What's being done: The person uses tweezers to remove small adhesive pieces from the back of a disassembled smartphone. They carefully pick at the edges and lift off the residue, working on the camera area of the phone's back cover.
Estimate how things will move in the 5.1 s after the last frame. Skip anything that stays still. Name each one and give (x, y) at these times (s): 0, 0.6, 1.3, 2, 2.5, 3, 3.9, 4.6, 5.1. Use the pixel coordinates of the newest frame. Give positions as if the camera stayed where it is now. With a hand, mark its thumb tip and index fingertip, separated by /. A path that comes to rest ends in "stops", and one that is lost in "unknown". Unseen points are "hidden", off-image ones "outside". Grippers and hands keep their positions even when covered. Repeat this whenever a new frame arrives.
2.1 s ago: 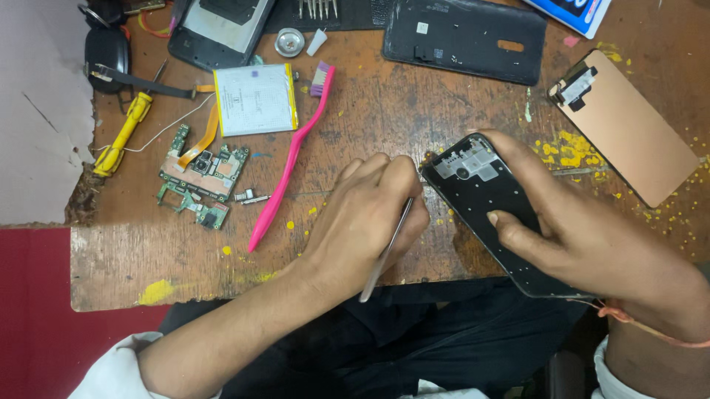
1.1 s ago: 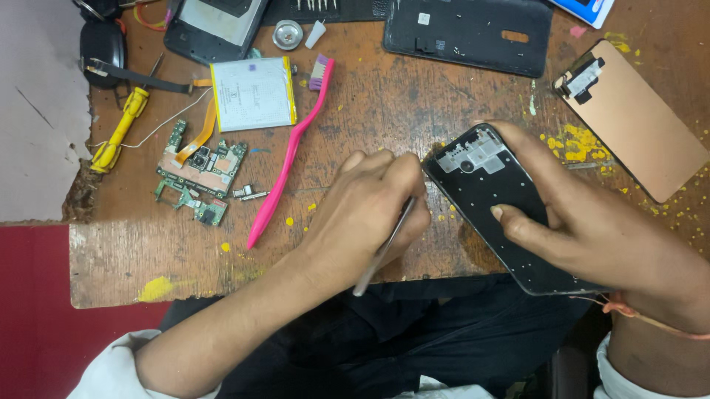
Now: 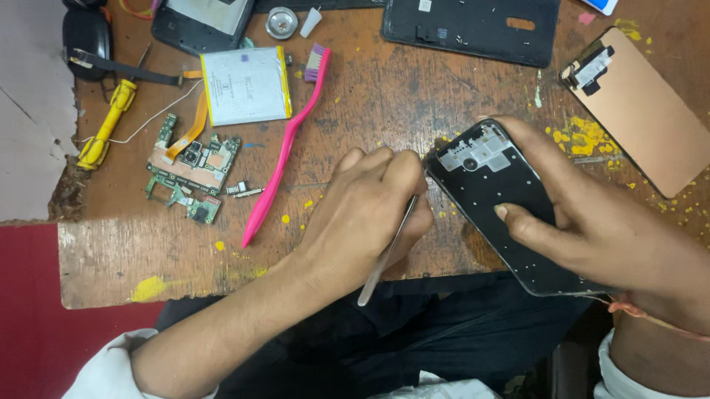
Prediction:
black smartphone frame: (514, 211) (518, 205) (469, 263) (441, 281) (431, 268) (429, 262) (427, 265) (423, 269) (435, 273)
metal tweezers: (394, 241) (364, 215) (358, 294) (364, 292) (362, 285) (334, 267) (364, 288) (361, 282) (328, 268)
left hand: (421, 212)/(410, 200) (422, 173)/(407, 148) (448, 232)/(452, 204) (441, 245)/(444, 225) (432, 232)/(424, 220) (425, 237)/(427, 220) (432, 251)/(432, 225) (430, 236)/(422, 226) (426, 251)/(432, 227)
right hand: (494, 212)/(491, 123) (509, 197)/(522, 113) (544, 195)/(587, 166) (510, 165)/(531, 152) (490, 183)/(504, 151) (548, 141)/(545, 141) (504, 182)/(528, 169) (487, 175)/(504, 161) (541, 195)/(524, 176)

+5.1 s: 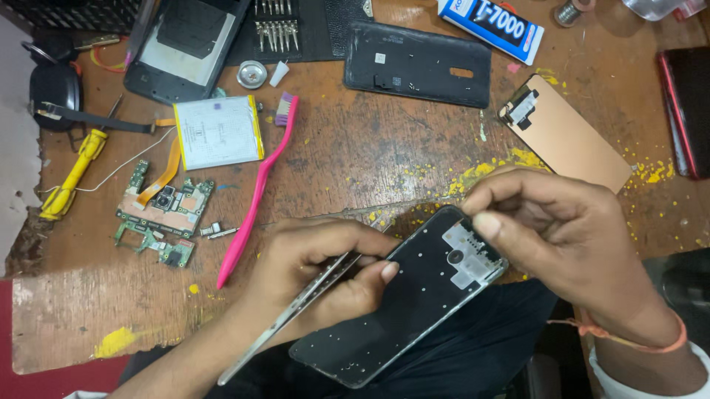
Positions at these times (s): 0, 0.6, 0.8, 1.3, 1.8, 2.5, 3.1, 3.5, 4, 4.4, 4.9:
black smartphone frame: (402, 297) (406, 296) (411, 294) (409, 299) (406, 300) (411, 296) (409, 308) (409, 313) (408, 307) stops
metal tweezers: (303, 301) (320, 306) (327, 307) (328, 306) (319, 306) (408, 340) (420, 360) (432, 341) (432, 338) (434, 340) (430, 332)
left hand: (391, 276)/(395, 255) (397, 288)/(401, 261) (395, 292)/(404, 266) (398, 287)/(402, 265) (392, 283)/(397, 262) (429, 330)/(408, 324) (452, 315)/(421, 333) (462, 302)/(429, 328) (454, 300)/(428, 321) (450, 298)/(432, 328) (449, 297)/(425, 321)
right hand: (481, 220)/(467, 205) (476, 236)/(467, 224) (471, 238)/(470, 234) (476, 240)/(460, 231) (485, 254)/(461, 229) (490, 288)/(449, 244) (505, 316)/(427, 259) (505, 317)/(424, 263) (494, 299)/(414, 252) (490, 310)/(414, 252) (487, 308)/(412, 250)

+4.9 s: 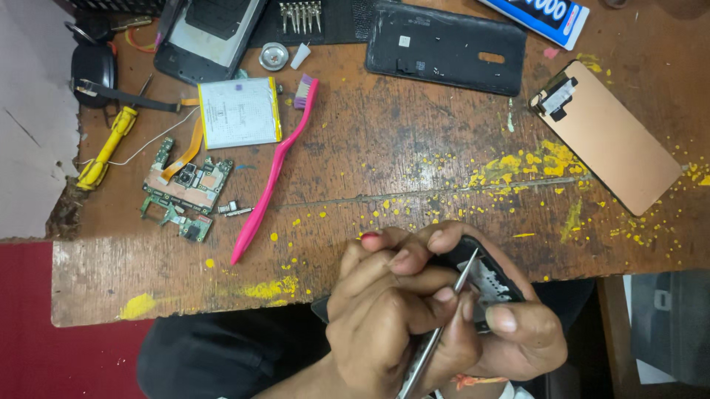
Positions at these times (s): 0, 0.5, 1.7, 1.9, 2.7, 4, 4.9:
metal tweezers: (438, 327) (440, 329) (442, 328) (445, 331) (434, 328) (435, 328) (430, 292)
left hand: (462, 293)/(435, 315) (461, 290)/(435, 313) (463, 287)/(439, 310) (457, 290)/(438, 318) (464, 288)/(438, 306) (461, 289)/(434, 307) (442, 285)/(454, 238)
right hand: (506, 309)/(430, 241) (503, 306)/(432, 244) (496, 308)/(429, 247) (496, 307)/(428, 244) (500, 308)/(431, 240) (502, 301)/(433, 244) (564, 300)/(439, 238)

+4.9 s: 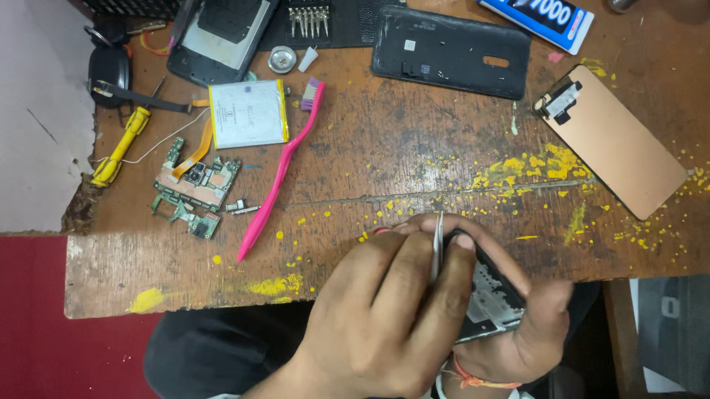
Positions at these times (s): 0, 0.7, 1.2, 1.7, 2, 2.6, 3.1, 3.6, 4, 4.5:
black smartphone frame: (427, 299) (416, 317) (425, 320) (420, 306) (419, 298) (466, 279) (461, 273) (456, 277) (439, 235) (386, 251)
metal tweezers: (433, 288) (416, 304) (302, 291) (321, 316) (332, 314) (319, 259) (323, 244) (318, 245) (354, 261) (413, 260)
left hand: (445, 282)/(458, 236) (422, 296)/(430, 256) (368, 236)/(358, 214) (401, 310)/(379, 295) (411, 302)/(386, 295) (434, 269)/(381, 283) (425, 253)/(397, 281) (419, 255)/(392, 285) (421, 245)/(405, 212) (434, 238)/(414, 244)
right hand: (568, 301)/(444, 237) (576, 309)/(433, 253) (589, 257)/(423, 246) (550, 264)/(463, 211) (493, 240)/(506, 232) (560, 204)/(533, 210) (554, 199)/(528, 208) (552, 205)/(529, 215) (509, 184)/(469, 152) (476, 225)/(441, 184)

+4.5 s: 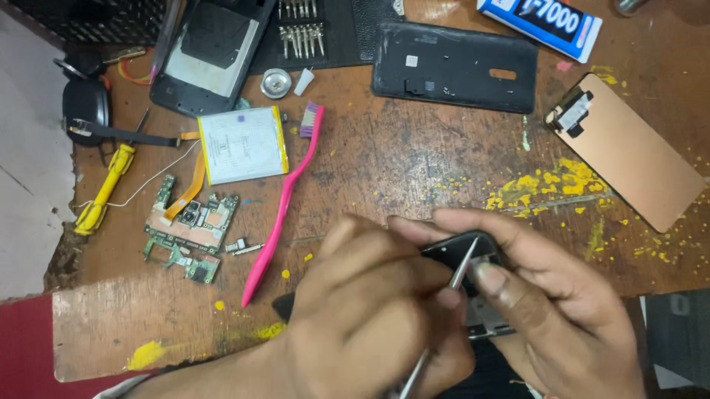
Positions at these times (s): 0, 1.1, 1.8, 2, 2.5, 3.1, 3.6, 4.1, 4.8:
black smartphone frame: (396, 296) (381, 290) (380, 292) (380, 292) (377, 290) (376, 287) (377, 283) (379, 285) (376, 291)
metal tweezers: (435, 325) (406, 318) (410, 315) (414, 320) (405, 322) (408, 333) (398, 328) (400, 329) (386, 333)
left hand: (455, 293)/(437, 310) (438, 275)/(413, 292) (438, 287)/(412, 302) (442, 296)/(417, 304) (431, 279)/(406, 303) (439, 296)/(419, 309) (434, 289)/(420, 294) (434, 289)/(418, 293) (427, 298)/(418, 304)
right hand: (493, 267)/(449, 217) (467, 265)/(429, 219) (464, 269)/(426, 228) (465, 271)/(427, 229) (460, 262)/(422, 219) (461, 270)/(421, 222) (458, 263)/(418, 214) (461, 264)/(420, 215) (458, 269)/(419, 220)

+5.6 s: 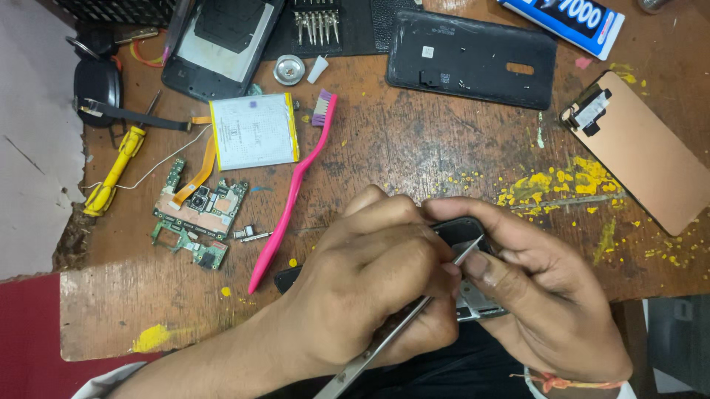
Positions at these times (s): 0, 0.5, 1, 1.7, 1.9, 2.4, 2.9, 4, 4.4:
black smartphone frame: (390, 278) (391, 279) (391, 281) (392, 279) (392, 279) (394, 276) (407, 243) (393, 239) (394, 240)
metal tweezers: (402, 318) (402, 321) (418, 329) (414, 325) (414, 324) (401, 315) (405, 278) (428, 275) (428, 274)
left hand: (445, 283)/(430, 290) (444, 288)/(427, 292) (452, 291)/(438, 297) (452, 287)/(434, 290) (447, 283)/(431, 294) (455, 274)/(439, 275) (437, 244)/(442, 223) (469, 257)/(456, 241) (468, 257)/(457, 242)
right hand: (476, 261)/(437, 209) (476, 264)/(437, 213) (478, 264)/(440, 214) (477, 263)/(436, 212) (482, 262)/(443, 211) (477, 255)/(439, 202) (485, 233)/(507, 185) (474, 276)/(486, 241) (475, 273)/(487, 241)

